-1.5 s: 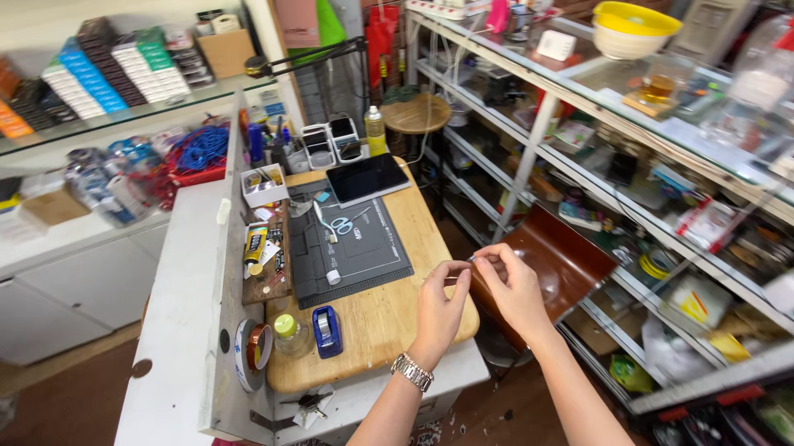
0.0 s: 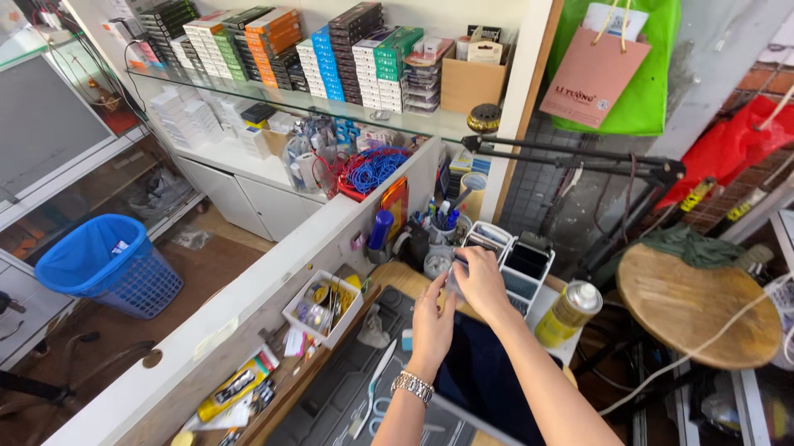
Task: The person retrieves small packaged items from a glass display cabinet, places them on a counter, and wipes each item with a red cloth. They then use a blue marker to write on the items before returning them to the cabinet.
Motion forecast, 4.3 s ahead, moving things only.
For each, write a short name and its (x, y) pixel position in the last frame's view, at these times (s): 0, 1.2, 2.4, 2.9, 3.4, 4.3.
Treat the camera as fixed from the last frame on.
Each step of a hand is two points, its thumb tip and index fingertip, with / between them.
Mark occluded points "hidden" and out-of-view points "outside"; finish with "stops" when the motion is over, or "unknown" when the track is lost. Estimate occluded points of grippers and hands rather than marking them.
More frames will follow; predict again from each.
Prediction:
blue marker: hidden (440, 238) outside outside outside (157, 418)
left hand: (453, 298)/(444, 278) (428, 270)/(413, 247) outside outside outside (107, 424)/(137, 414)
right hand: (456, 264)/(459, 252) (442, 238)/(448, 223) outside outside outside (136, 424)/(164, 409)

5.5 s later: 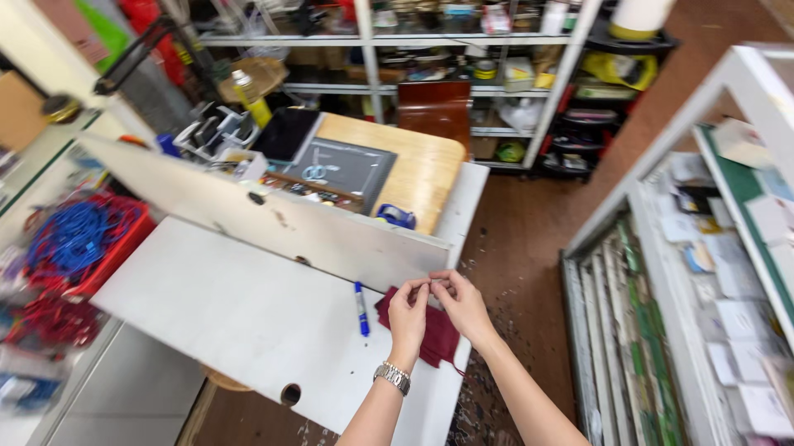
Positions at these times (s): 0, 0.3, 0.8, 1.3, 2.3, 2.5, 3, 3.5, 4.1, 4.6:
left hand: (426, 285)/(430, 282) (506, 290)/(507, 285) (657, 301)/(654, 297) (687, 280)/(685, 280) (638, 226)/(637, 224) (626, 236)/(625, 234) (603, 251)/(604, 249) (599, 253)/(600, 249) stops
right hand: (435, 285)/(432, 277) (527, 289)/(524, 282) (675, 316)/(666, 309) (706, 291)/(702, 287) (644, 236)/(647, 234) (629, 248)/(634, 245) (603, 262)/(613, 260) (601, 258)/(616, 255) (609, 262)/(613, 260) (615, 261)/(614, 260)

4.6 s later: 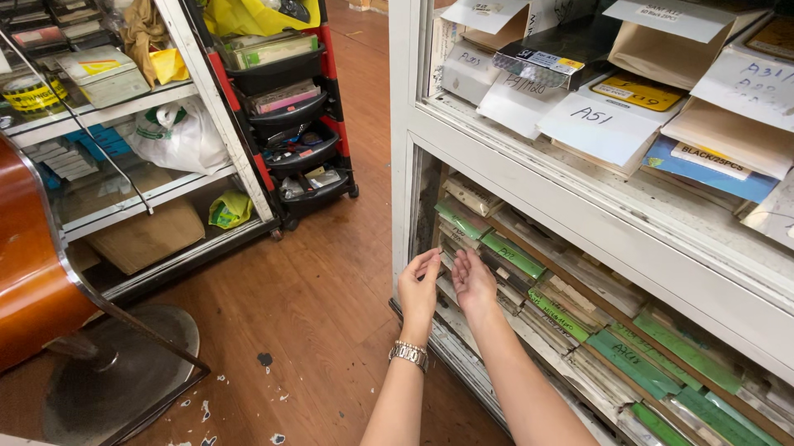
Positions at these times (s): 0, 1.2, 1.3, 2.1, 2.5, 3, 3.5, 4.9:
clear plastic package with black trim: hidden hidden hidden (445, 196) (443, 205) (435, 224) (383, 258) hidden
stack of green and yellowish packages: (470, 196) (469, 201) (463, 208) (444, 222) (444, 236) (435, 258) (383, 290) hidden
left hand: (437, 258)/(437, 251) (432, 234)/(437, 227) (429, 230)/(430, 221) (400, 223)/(410, 210) (378, 219)/(399, 212) (381, 197)/(403, 199) (312, 258)/(336, 245) unknown
right hand: (471, 252)/(468, 251) (473, 222)/(466, 219) (466, 231)/(457, 226) (473, 231)/(460, 228) (471, 243)/(478, 235) (464, 268)/(465, 250) (426, 314)/(418, 289) unknown

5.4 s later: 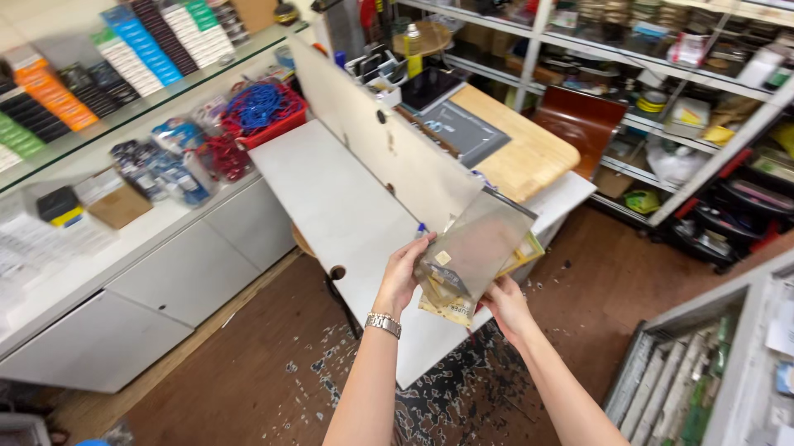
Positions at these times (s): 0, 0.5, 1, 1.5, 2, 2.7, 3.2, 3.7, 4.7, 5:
dark red cloth: (443, 277) (443, 277) (443, 277) (443, 277) (443, 277) (440, 266) (400, 231) (367, 227) (350, 217) (389, 264)
clear plastic package with black trim: (474, 248) (391, 248) (353, 229) (351, 221) (345, 210) (344, 208) (344, 208) (351, 218) (369, 207) (373, 239)
stack of green and yellowish packages: (471, 270) (382, 262) (350, 232) (347, 223) stops
left hand: (423, 241)/(435, 236) (330, 227)/(352, 229) (294, 206)/(320, 209) (299, 199)/(321, 206) (327, 194)/(330, 192) (406, 246)/(412, 251) (392, 212)/(409, 220) (333, 198)/(334, 210) (359, 199)/(378, 207) (364, 222)/(382, 217)
right hand: (483, 279)/(478, 268) (392, 268)/(393, 262) (359, 243)/(363, 237) (358, 234)/(364, 229) (378, 233)/(391, 228) (432, 284)/(434, 276) (398, 221)/(417, 207) (373, 212)/(389, 214) (349, 210)/(374, 204) (396, 251)/(423, 256)

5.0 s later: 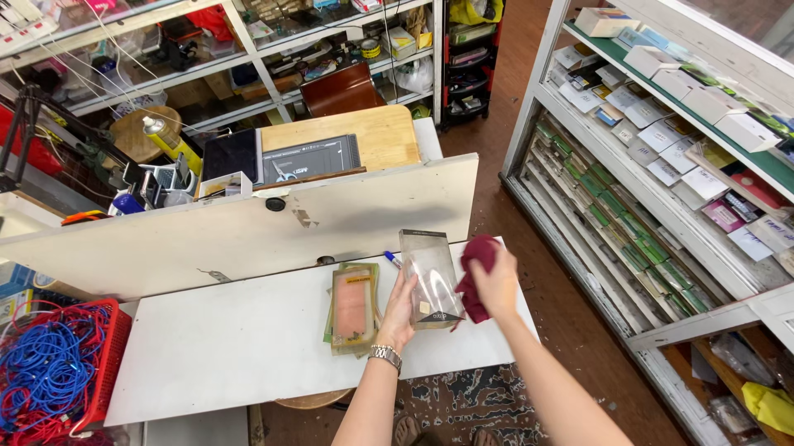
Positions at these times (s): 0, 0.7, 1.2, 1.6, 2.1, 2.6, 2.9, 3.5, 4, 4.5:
dark red cloth: (476, 275) (483, 255) (504, 259) (494, 259) (494, 262) (507, 263) (537, 276) (546, 281) (532, 277) (541, 264)
clear plastic package with black trim: (431, 279) (487, 311) (493, 304) (480, 310) (482, 312) (464, 258) (448, 243) (472, 250) stops
left hand: (414, 275)/(410, 257) (482, 294)/(474, 258) (485, 294)/(482, 256) (482, 291)/(484, 267) (478, 293)/(480, 253) (452, 249)/(455, 241) (435, 244)/(432, 236) (451, 245)/(455, 239) (462, 255)/(453, 244) (457, 259)/(457, 252)
right hand: (470, 260)/(487, 240) (473, 260)/(494, 233) (513, 247)/(529, 231) (500, 253)/(520, 231) (503, 261)/(522, 238) (491, 258)/(507, 242) (525, 272)/(540, 255) (559, 268)/(555, 258) (519, 271)/(535, 249) (539, 250)/(543, 233)

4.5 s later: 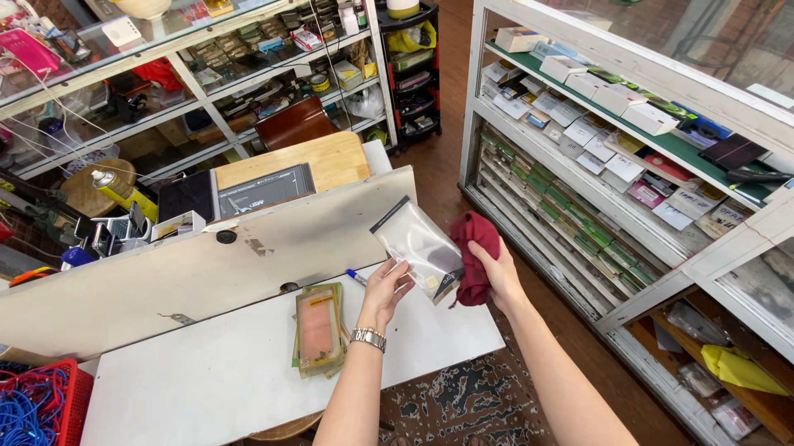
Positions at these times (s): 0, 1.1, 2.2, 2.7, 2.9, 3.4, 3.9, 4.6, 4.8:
dark red cloth: (475, 256) (441, 269) (312, 293) (355, 319) (354, 324) (360, 302) (394, 297) (422, 306) (451, 300)
clear plastic package with black trim: (418, 249) (402, 282) (255, 345) (240, 355) stops
pink phone case package: (319, 327) (319, 327) (319, 327) (313, 324) (319, 317) (332, 293) (375, 272) (395, 287) (409, 298)
left hand: (405, 265)/(405, 258) (399, 299)/(393, 283) (239, 349)/(224, 341) (312, 323)/(311, 328) (319, 318)/(320, 320) (347, 294)/(351, 285) (387, 287)/(388, 281) (396, 286)/(405, 285) (396, 290)/(400, 291)
right hand: (472, 244)/(476, 228) (435, 259)/(452, 244) (307, 282)/(321, 271) (347, 303)/(360, 294) (350, 307)/(357, 301) (351, 300)/(364, 284) (396, 304)/(412, 282) (428, 307)/(445, 296) (454, 294)/(473, 287)

